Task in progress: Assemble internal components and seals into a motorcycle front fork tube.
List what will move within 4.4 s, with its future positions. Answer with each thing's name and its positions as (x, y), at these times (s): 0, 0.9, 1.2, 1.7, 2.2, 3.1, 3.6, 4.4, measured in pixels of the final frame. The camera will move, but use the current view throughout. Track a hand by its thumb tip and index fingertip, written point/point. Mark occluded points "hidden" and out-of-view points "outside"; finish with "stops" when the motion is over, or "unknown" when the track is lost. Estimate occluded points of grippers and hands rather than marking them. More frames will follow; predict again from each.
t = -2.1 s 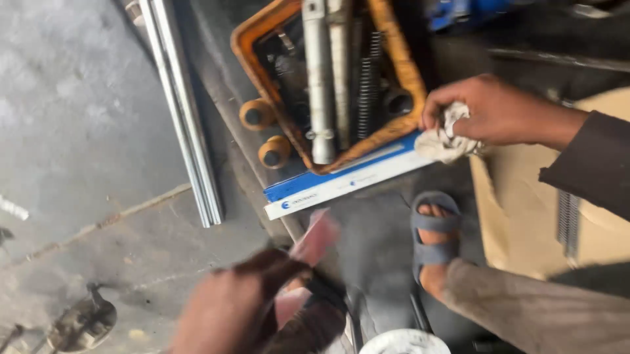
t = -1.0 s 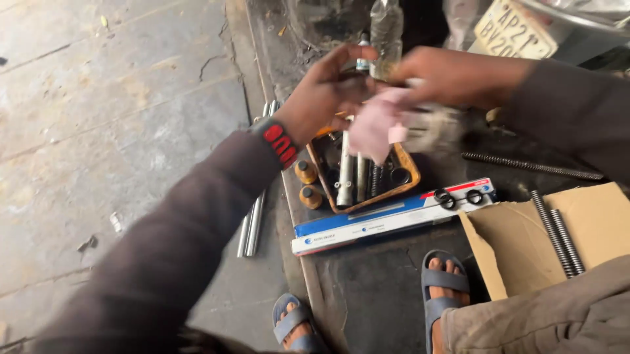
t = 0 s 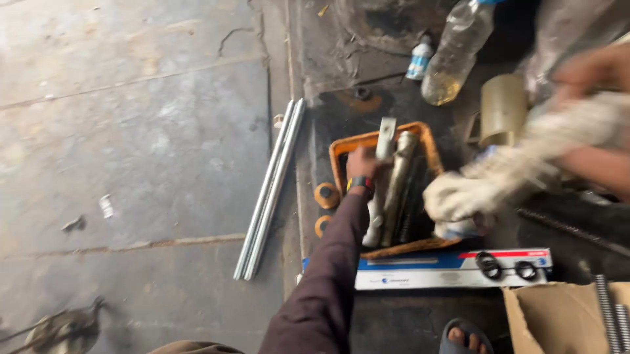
silver fork outer tube: (379, 182) (400, 185) (409, 174) (391, 148) (406, 181) (421, 210) (391, 197) (398, 159)
stained white rag: hidden (577, 138) (570, 178) (419, 167) (435, 136) (410, 184) (451, 213) (538, 175)
left hand: (389, 162)/(368, 153) (396, 111)/(378, 150) (408, 104)/(385, 139) (397, 92)/(392, 135) (398, 106)/(396, 145) (338, 124)/(371, 126) (317, 127)/(347, 133) (308, 169)/(340, 164)

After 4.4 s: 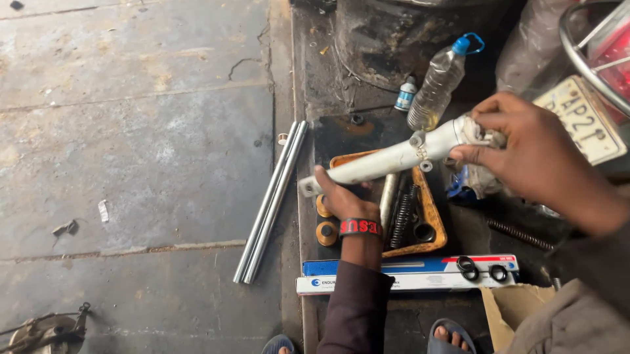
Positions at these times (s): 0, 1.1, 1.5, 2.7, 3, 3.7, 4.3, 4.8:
silver fork outer tube: (389, 159) (430, 235) (406, 215) (331, 182) (350, 187) (378, 186) (371, 196) (348, 191)
stained white rag: (482, 152) (475, 176) (456, 142) (419, 212) (413, 144) (424, 201) (428, 199) (441, 154)
left hand: (317, 170)/(342, 169) (440, 193)/(466, 156) (366, 148)/(391, 131) (244, 153)/(268, 136) (274, 157)/(310, 134) (349, 201)/(391, 159) (284, 188)/(311, 145) (281, 146)/(296, 141)
right hand: (455, 161)/(463, 129) (462, 193)/(451, 170) (475, 118)/(463, 113) (431, 221)/(412, 214) (456, 131)/(425, 125) (428, 149)/(398, 170) (411, 158)/(396, 215) (462, 181)/(441, 166)

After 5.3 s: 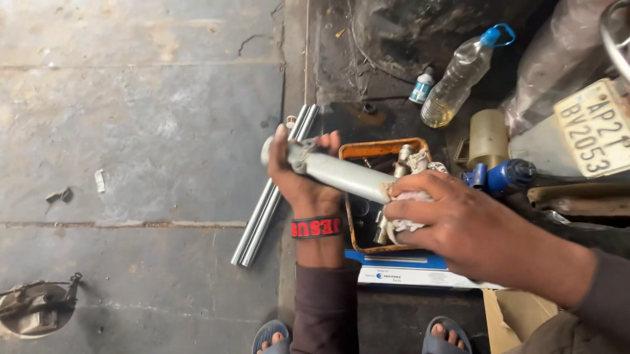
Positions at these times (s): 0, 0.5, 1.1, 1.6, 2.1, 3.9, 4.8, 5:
silver fork outer tube: (345, 175) (358, 180) (422, 242) (408, 223) (415, 199) (392, 183) (436, 192) (450, 219)
stained white rag: (411, 197) (424, 205) (479, 253) (449, 234) (456, 183) hidden hidden (606, 329)
left hand: (285, 129)/(301, 138) (295, 136)/(314, 142) (325, 163)/(361, 159) (416, 215)/(399, 181) (469, 207)/(435, 169) (420, 165)/(387, 159) (478, 188)/(444, 181) (488, 221)/(462, 208)
right hand: (425, 244)/(405, 236) (405, 230)/(402, 179) (422, 203)/(406, 204) (442, 206)/(431, 207) (470, 205)/(446, 180) unknown

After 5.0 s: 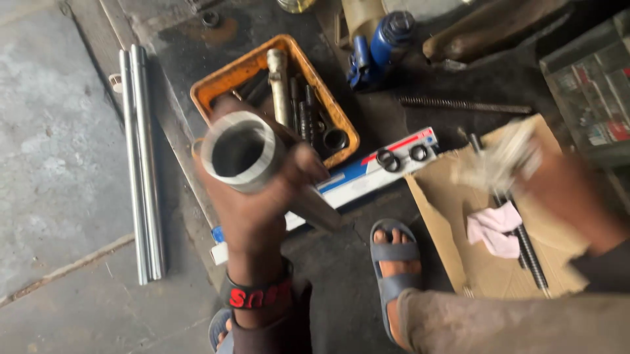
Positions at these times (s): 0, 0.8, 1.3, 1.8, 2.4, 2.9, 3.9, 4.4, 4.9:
silver fork outer tube: (261, 167) (333, 181) (344, 185) (359, 185) (365, 194) (367, 195) (369, 193) (359, 193) (360, 193)
stained white rag: (497, 162) (457, 239) stops
black rubber seal ring: (386, 158) (392, 148) (408, 157) (409, 176) (371, 185) (375, 186) (392, 183) (374, 184) (362, 184)
left hand: (309, 146)/(275, 139) (360, 199)/(341, 178) (372, 199)/(348, 180) (384, 198)/(363, 180) (391, 213)/(380, 173) (392, 212)/(381, 177) (394, 212)/(379, 184) (387, 210)/(369, 184) (388, 209)/(373, 182)
right hand: (518, 162)/(524, 131) (392, 156)/(387, 139) (432, 152)/(400, 142) (442, 187)/(404, 162) (387, 205)/(371, 174) (391, 202)/(372, 172) (420, 199)/(387, 169) (388, 202)/(376, 171) (396, 195)/(380, 170)

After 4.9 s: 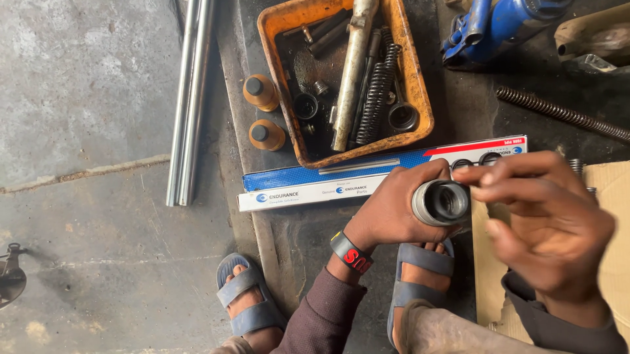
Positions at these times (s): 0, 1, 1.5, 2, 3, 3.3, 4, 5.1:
silver fork outer tube: (426, 204) (422, 204) (422, 207) (429, 212) (438, 214) (438, 213) (434, 211) (433, 209)
black rubber seal ring: (447, 202) (442, 201) (442, 204) (448, 211) (460, 215) (476, 214) (473, 209) (454, 206)
left hand: (455, 234)/(446, 196) (450, 234)/(447, 190) (450, 236)/(452, 192) (456, 238)/(455, 198) (461, 246)/(474, 187) (461, 245)/(469, 192) (458, 241)/(448, 206) (458, 238)/(467, 183)
right hand: (481, 227)/(476, 192) (438, 228)/(441, 183) (447, 231)/(439, 193) (456, 232)/(441, 194) (482, 224)/(449, 195) (500, 232)/(466, 196) (490, 233)/(471, 183) (465, 225)/(443, 201)

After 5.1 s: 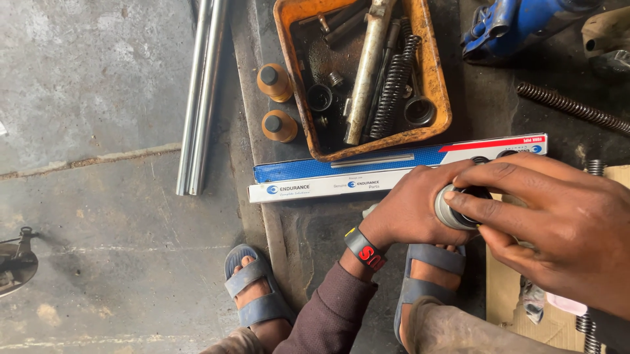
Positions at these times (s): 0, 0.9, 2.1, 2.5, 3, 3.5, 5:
silver fork outer tube: (446, 207) (457, 217) (449, 215) (436, 215) (414, 201) (430, 200) (442, 229)
black rubber seal ring: (470, 205) (480, 216) (470, 214) (453, 217) (416, 200) (441, 199) hidden
black rubber seal ring: (508, 154) (508, 154) (508, 154) (508, 154) (510, 172) (461, 179) (454, 227)
left hand: (472, 238)/(483, 181) (476, 244)/(478, 200) (465, 243)/(464, 209) (455, 248)/(458, 213) (438, 229)/(418, 199) (447, 231)/(443, 195) (457, 260)/(476, 218)
right hand: (481, 224)/(458, 199) (456, 202)/(420, 134) (511, 123)/(461, 95) (600, 109)/(540, 81) (493, 186)/(514, 150) (486, 197)/(473, 148) (492, 287)/(496, 200)

